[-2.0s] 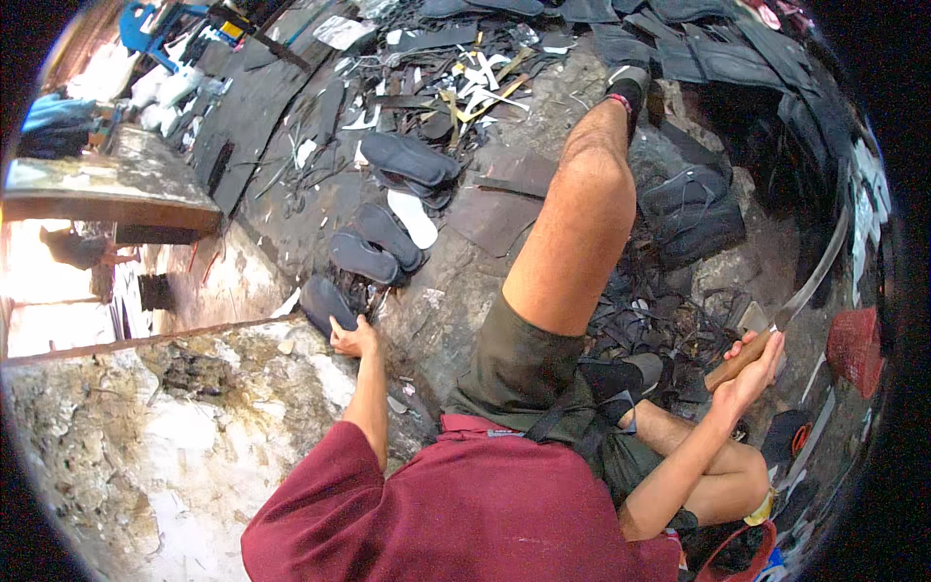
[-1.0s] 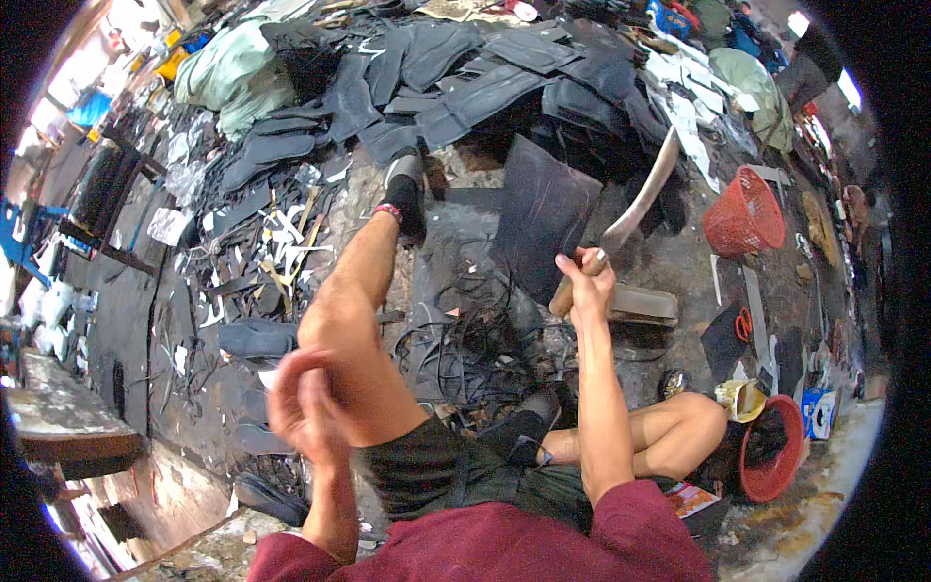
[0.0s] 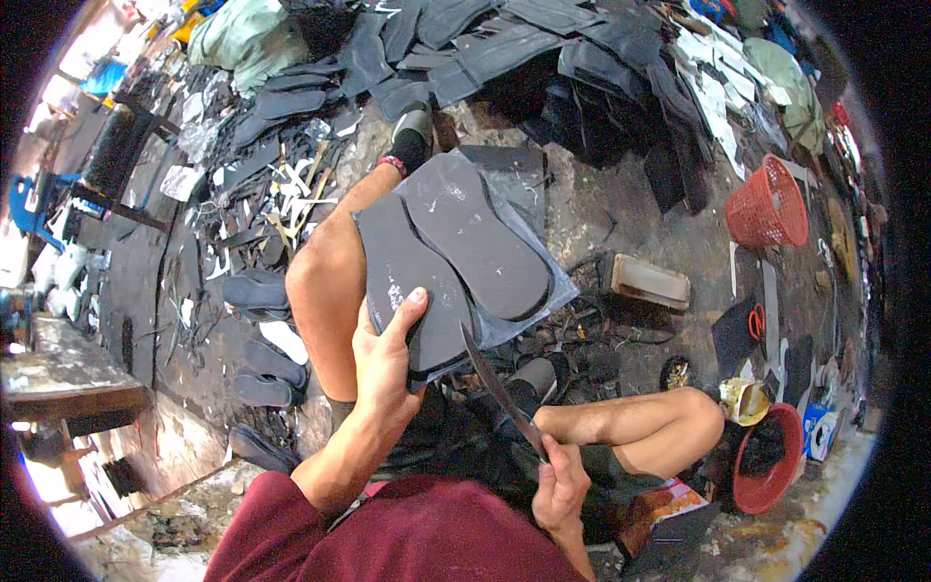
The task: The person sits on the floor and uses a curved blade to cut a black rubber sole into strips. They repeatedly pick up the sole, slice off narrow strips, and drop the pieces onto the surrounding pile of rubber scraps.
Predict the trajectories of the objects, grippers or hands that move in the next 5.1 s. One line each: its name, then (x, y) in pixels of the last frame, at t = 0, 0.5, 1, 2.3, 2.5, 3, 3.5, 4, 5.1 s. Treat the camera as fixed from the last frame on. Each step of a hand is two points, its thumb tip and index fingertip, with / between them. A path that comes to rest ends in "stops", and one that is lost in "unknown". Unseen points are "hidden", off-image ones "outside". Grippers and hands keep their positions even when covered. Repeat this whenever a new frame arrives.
curved knife with wooden handle: (505, 396) (441, 302) (412, 211) (359, 328) (360, 339) (510, 212) (477, 358) (400, 187) (451, 394)
black rubber sole with white smudge: (410, 284) (407, 302) (416, 305) (368, 398) (370, 404) (410, 215) (409, 280) (405, 292) (495, 454)
black rubber sole with white marks: (477, 237) (478, 275) (493, 279) (577, 267) stops
left hand: (426, 294)/(404, 277) (420, 326)/(397, 301) (432, 346)/(403, 311) (399, 360)/(410, 356) (416, 377)/(420, 364) (430, 274)/(425, 233) (438, 343)/(442, 311) (427, 380)/(425, 327) (516, 444)/(517, 421)
right hand: (542, 460)/(544, 434) (494, 387)/(496, 363) (457, 300)/(453, 280) (481, 364)/(456, 333) (447, 340)/(417, 319) (543, 360)/(553, 306) (539, 425)/(537, 393) (462, 267)/(452, 225) (566, 420)/(540, 374)

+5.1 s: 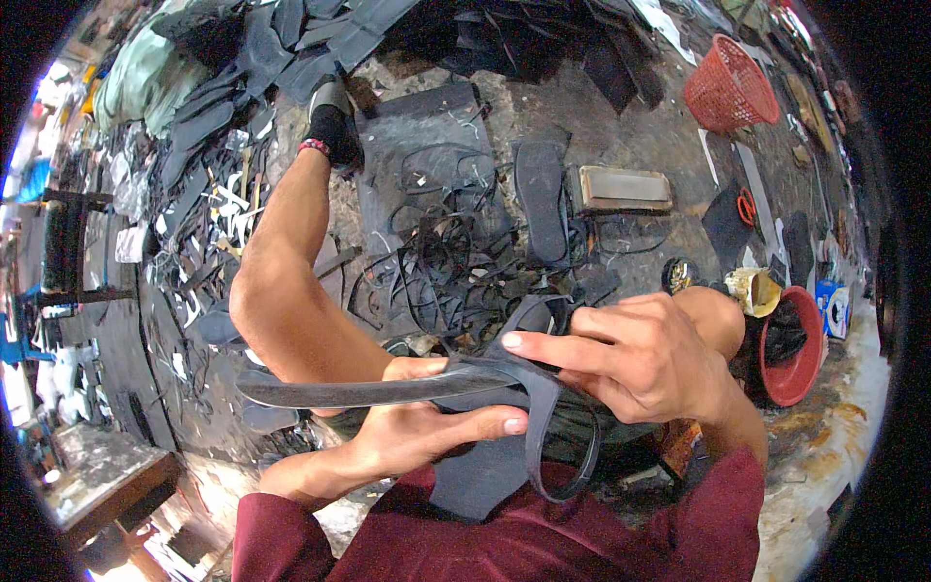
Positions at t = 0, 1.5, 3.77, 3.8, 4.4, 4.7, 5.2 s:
curved knife with wooden handle: (422, 390) (616, 162) (482, 394) (479, 394) (325, 337) (302, 339) (384, 325)
black rubber sole with white smudge: (487, 451) (160, 336) (225, 293) stops
black rubber sole with white marks: (541, 196) (541, 196) (405, 404) (407, 405) (424, 427) (428, 418) (465, 409)
left hand: (514, 423)/(511, 394) (238, 346)/(197, 330) (314, 336)/(339, 324) (318, 337)/(343, 326) (379, 362)/(385, 336) (381, 365)/(389, 340) (435, 376)/(458, 350)
right hand: (566, 382)/(518, 341) (573, 205)/(557, 193) (542, 419)/(528, 394) (538, 418)/(523, 393) (431, 312)/(400, 289) (407, 306)/(369, 289) (505, 306)/(503, 306)

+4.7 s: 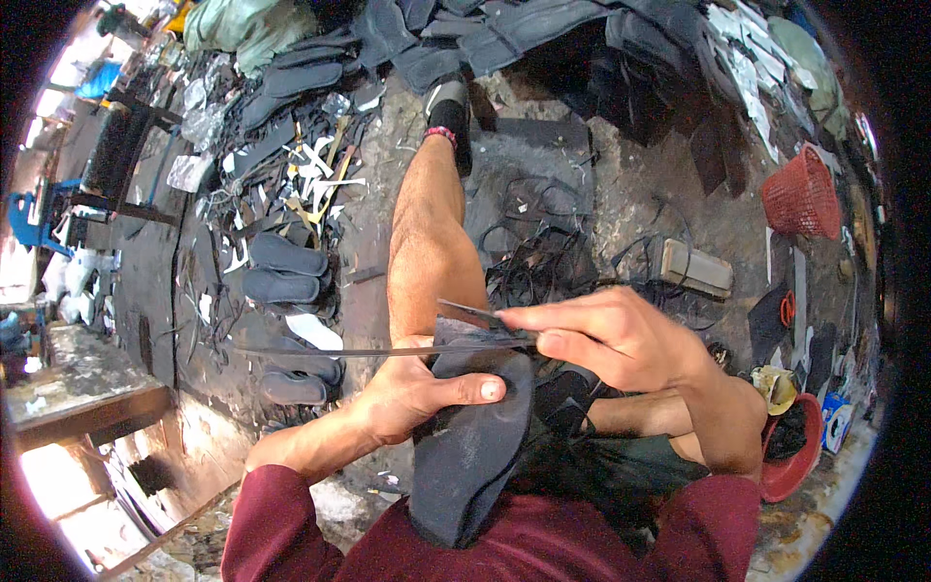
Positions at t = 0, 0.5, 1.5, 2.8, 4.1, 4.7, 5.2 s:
curved knife with wooden handle: (429, 351) (503, 352) (594, 351) (450, 171) (481, 334) (612, 349) (501, 339)
black rubber sole with white marks: (468, 436) (536, 456) (522, 270) (485, 306) (497, 423) (556, 278) (498, 317)
left hand: (502, 392)/(498, 366) (548, 412)/(555, 389) (542, 272)/(529, 258) (518, 371)/(491, 331) (472, 392)/(517, 356) (574, 301)/(555, 271) (513, 382)/(507, 342)
right hand: (554, 346)/(513, 319) (630, 365)/(618, 363) (613, 422)/(619, 394) (524, 273)/(521, 234) (585, 347)/(554, 307) (615, 431)/(622, 397) (577, 400)/(570, 364)

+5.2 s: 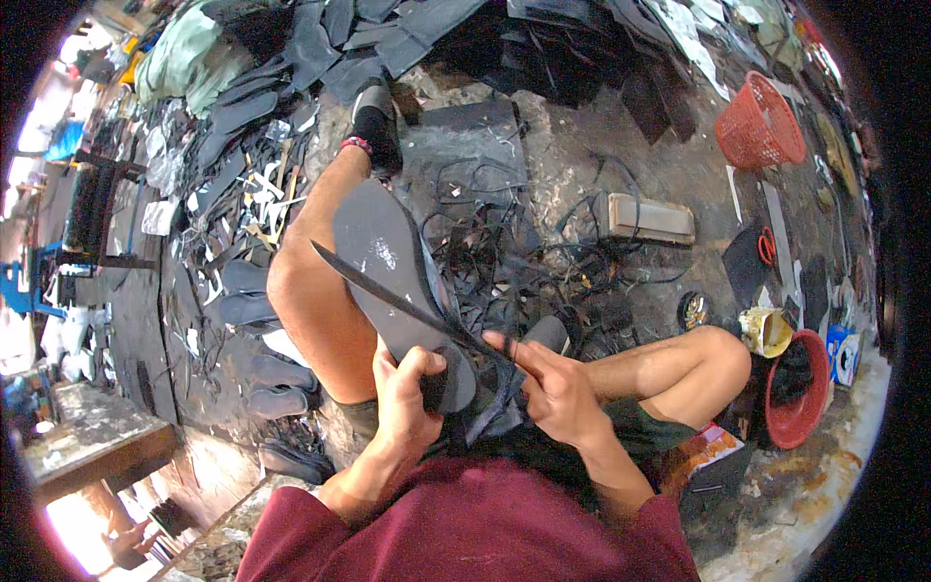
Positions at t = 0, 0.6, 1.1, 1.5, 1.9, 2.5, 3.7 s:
curved knife with wooden handle: (425, 316) (560, 291) (642, 274) (695, 107) (635, 27) (650, 133) (692, 135)
black rubber sole with white marks: (400, 291) (391, 300) (236, 291) stops
uncut black rubber sole sheet: hidden hidden hidden outside (552, 6) (587, 65) (573, 140)
left hand: (432, 354)/(427, 317) (422, 395)/(413, 326) (271, 286)/(240, 296) (272, 224)/(248, 225) (388, 85)/(389, 60) (530, 127)/(572, 89) (489, 169)/(500, 142)
right hand: (517, 368)/(498, 331) (484, 214)/(483, 176) (674, 313)/(679, 285) (668, 193)/(672, 173) (590, 17)/(604, 45) (598, 113)/(605, 123) (657, 152)/(625, 154)

